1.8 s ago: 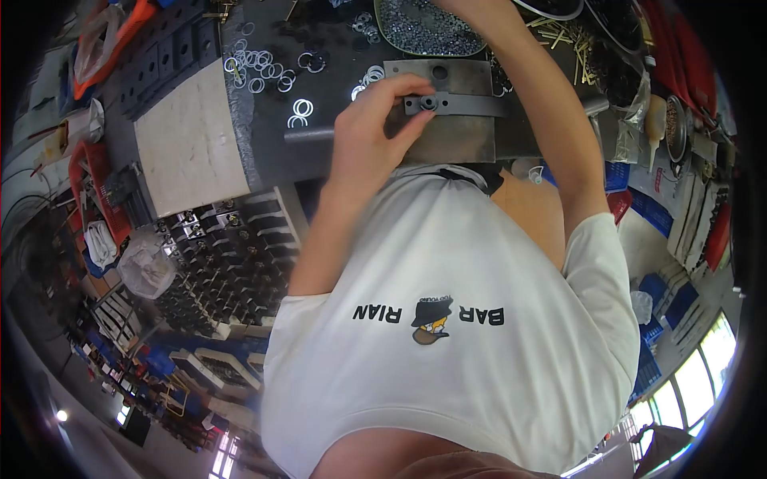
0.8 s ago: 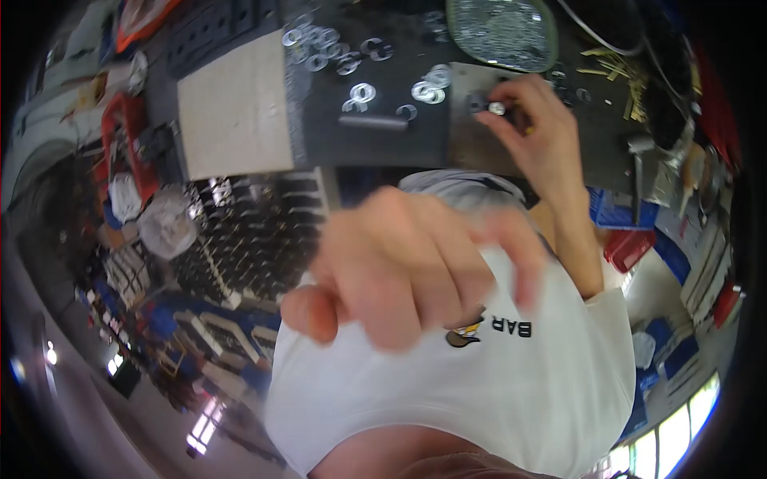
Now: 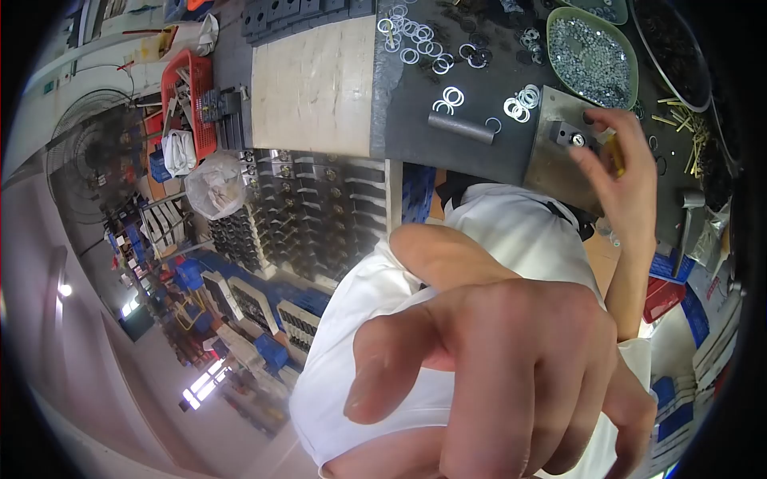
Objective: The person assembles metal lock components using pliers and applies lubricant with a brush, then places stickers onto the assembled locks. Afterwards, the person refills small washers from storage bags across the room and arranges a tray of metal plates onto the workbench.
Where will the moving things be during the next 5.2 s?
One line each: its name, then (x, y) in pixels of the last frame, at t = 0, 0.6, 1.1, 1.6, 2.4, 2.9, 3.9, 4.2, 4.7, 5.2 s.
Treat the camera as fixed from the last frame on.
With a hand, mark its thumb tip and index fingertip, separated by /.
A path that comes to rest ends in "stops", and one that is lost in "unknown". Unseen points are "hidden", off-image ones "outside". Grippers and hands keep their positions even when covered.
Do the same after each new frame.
grey metal lock handle bar: (584, 143) (584, 143) (584, 143) (584, 143) (576, 148) (568, 157) stops
yellow-handled pliers: (615, 153) hidden hidden (640, 177) (614, 191) hidden hidden (660, 173) (669, 215) (670, 218)
left hand: (362, 404)/outside (579, 63)/(579, 53) (571, 67)/(572, 60) (573, 85)/(571, 73) (580, 163)/(578, 128) (578, 154)/(589, 94) (309, 7)/(301, 4) unknown
right hand: (585, 144)/(595, 115) (609, 79)/(610, 70) (621, 74)/(623, 69) (620, 155)/(625, 142) (595, 170)/(595, 150) (660, 168)/(663, 169) (594, 145)/(600, 123) (637, 158)/(642, 143) (670, 177)/(656, 166) (672, 178)/(657, 163)

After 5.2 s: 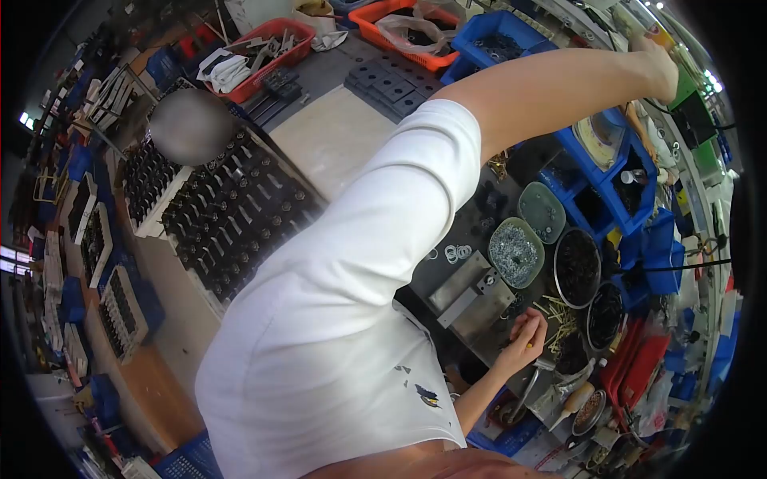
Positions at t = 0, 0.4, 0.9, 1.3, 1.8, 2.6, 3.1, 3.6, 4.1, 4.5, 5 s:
yellow-handled pliers: (529, 342) (526, 334) (401, 134) (330, 53) hidden hidden hidden (561, 247) (562, 264) (576, 271) (572, 284)
dark rectangular lock housing plate: hidden hidden (327, 113) (320, 109) (322, 110) (327, 114) (318, 100) (389, 125) (391, 133) (393, 132) (401, 136)
red-handled grease brush: hidden hidden hidden hidden hidden hidden (426, 55) (477, 184) (481, 198) (520, 193) (509, 209)
left hand: (660, 91)/(658, 76) (627, 66)/(627, 50) (326, 128)/(314, 105) (323, 127)/(303, 105) (324, 127)/(308, 112) (326, 130)/(311, 113) (313, 118)/(314, 109) (365, 146)/(390, 132) (372, 160)/(392, 138) (383, 164)/(359, 133) (380, 161)/(394, 142)
right hand: (537, 317)/(529, 311) (527, 310)/(522, 304) (402, 107)/(403, 104) (317, 23)/(324, 22) outside outside/(352, 7) (482, 60)/(471, 60) (544, 220)/(537, 205) (537, 238)/(538, 220) (588, 245)/(581, 231) (581, 263)/(576, 245)

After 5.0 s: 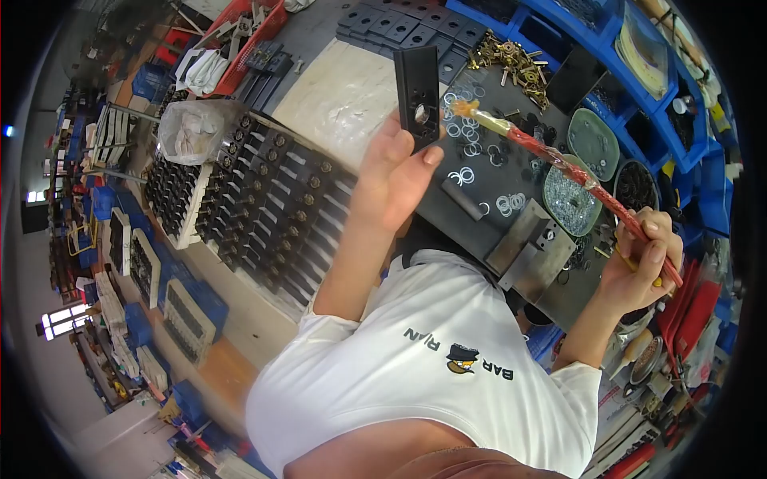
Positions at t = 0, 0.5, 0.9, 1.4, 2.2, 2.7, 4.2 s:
yellow-handled pliers: (645, 274) (645, 292) (630, 303) (635, 290) (634, 285) (577, 128) hidden
dark rectangular lock housing plate: (418, 97) (432, 104) (413, 97) (423, 104) (418, 104) (371, 80) (381, 82)
red-handled grease brush: (572, 172) (563, 183) (546, 202) (546, 186) (547, 196) (504, 17) hidden
left hand: (399, 138)/(412, 104) (409, 142)/(431, 115) (391, 135)/(413, 108) (401, 138)/(421, 113) (396, 137)/(418, 113) (373, 105)/(357, 96) (382, 111)/(370, 99)
right hand: (656, 249)/(650, 223) (634, 261)/(635, 228) (610, 273)/(612, 241) (621, 261)/(617, 226) (619, 257)/(611, 228) (607, 61)/(583, 44) (666, 173)/(647, 172)

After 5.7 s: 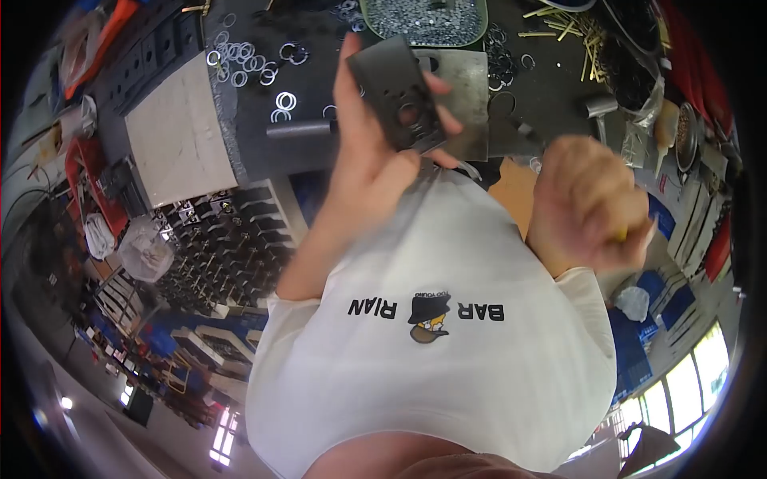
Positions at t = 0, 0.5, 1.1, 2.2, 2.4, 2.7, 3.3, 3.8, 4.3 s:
grey metal lock handle bar: (420, 117) (420, 117) (420, 117) (422, 152) (424, 159) (423, 144) stops
yellow-handled pliers: (616, 234) (450, 173) hidden hidden hidden hidden (548, 103) (540, 92) outside
dark rectangular lock housing plate: (398, 96) (409, 83) hidden (421, 71) stops
left hand: (416, 152)/(355, 37) (425, 133)/(364, 33) (450, 197)/(501, 146) (437, 110)/(397, 41) (435, 112)/(387, 42) (316, 46)/(309, 37) (307, 22)/(297, 12) (295, 36)/(289, 27) (297, 20)/(284, 4)
right hand: (644, 240)/(580, 226) (455, 335)/(451, 286) (488, 379)/(524, 326) (530, 29)/(533, 21) (554, 41)/(560, 37) (549, 45)/(559, 44) (535, 96)/(538, 83) (521, 81)/(523, 73) outside

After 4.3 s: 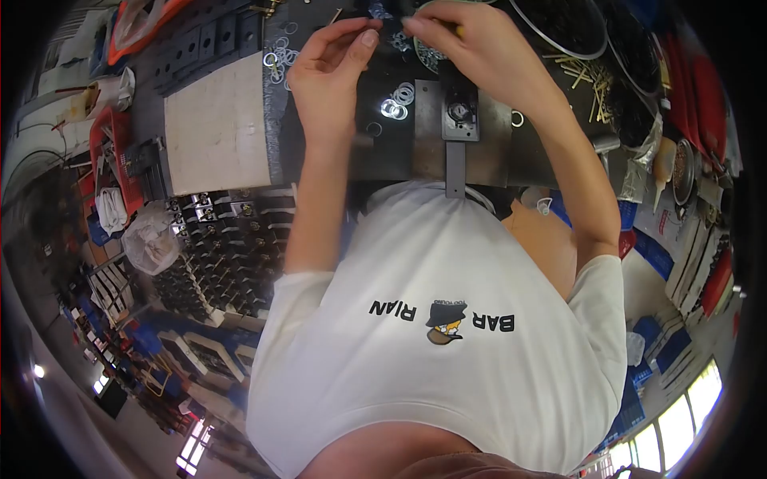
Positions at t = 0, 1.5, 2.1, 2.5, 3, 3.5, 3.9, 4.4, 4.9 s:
yellow-handled pliers: (457, 30) (492, 116) (538, 129) (550, 150) (514, 126) (494, 141) (502, 140) (507, 131) (509, 139)
thin brass strip: hidden (456, 147) (500, 113) hidden hidden hidden hidden hidden hidden
brass lock cam piece: hidden hidden hidden hidden hidden (423, 91) (466, 103) (466, 112) (459, 107)
left hand: (375, 37)/(364, 22) (429, 99)/(436, 88) (348, 44)/(346, 14) (259, 10)/(259, 6) (268, 8)/(277, 10) (423, 102)/(420, 80) (451, 108)/(455, 88) (450, 118)/(456, 96) (466, 120)/(435, 53)
right hand: (414, 15)/(430, 31) (446, 116)/(434, 82) (500, 105)/(489, 91) (513, 111)/(498, 109) (478, 99)/(471, 91) (464, 111)/(469, 105) (468, 120)/(468, 105) (479, 122)/(478, 98) (480, 115)/(479, 102)

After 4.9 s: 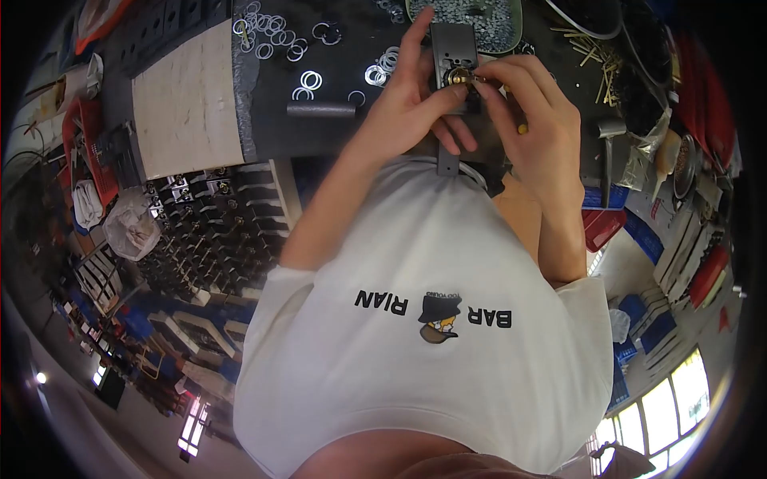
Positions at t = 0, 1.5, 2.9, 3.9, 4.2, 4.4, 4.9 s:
yellow-handled pliers: (518, 120) (625, 115) (598, 132) (584, 121) (586, 107) (614, 114) (505, 61)
left hand: (466, 93)/(431, 14) (466, 104)/(427, 20) (388, 53)/(389, 44) (468, 97)/(481, 73) (458, 99)/(460, 77) (457, 98)/(457, 60) (459, 95)/(430, 23)
right hand: (484, 89)/(484, 74) (625, 58)/(594, 58) (575, 107)/(573, 102) (616, 122)/(584, 126) (612, 119)/(583, 110) (665, 165)/(619, 141) (559, 102)/(502, 85)

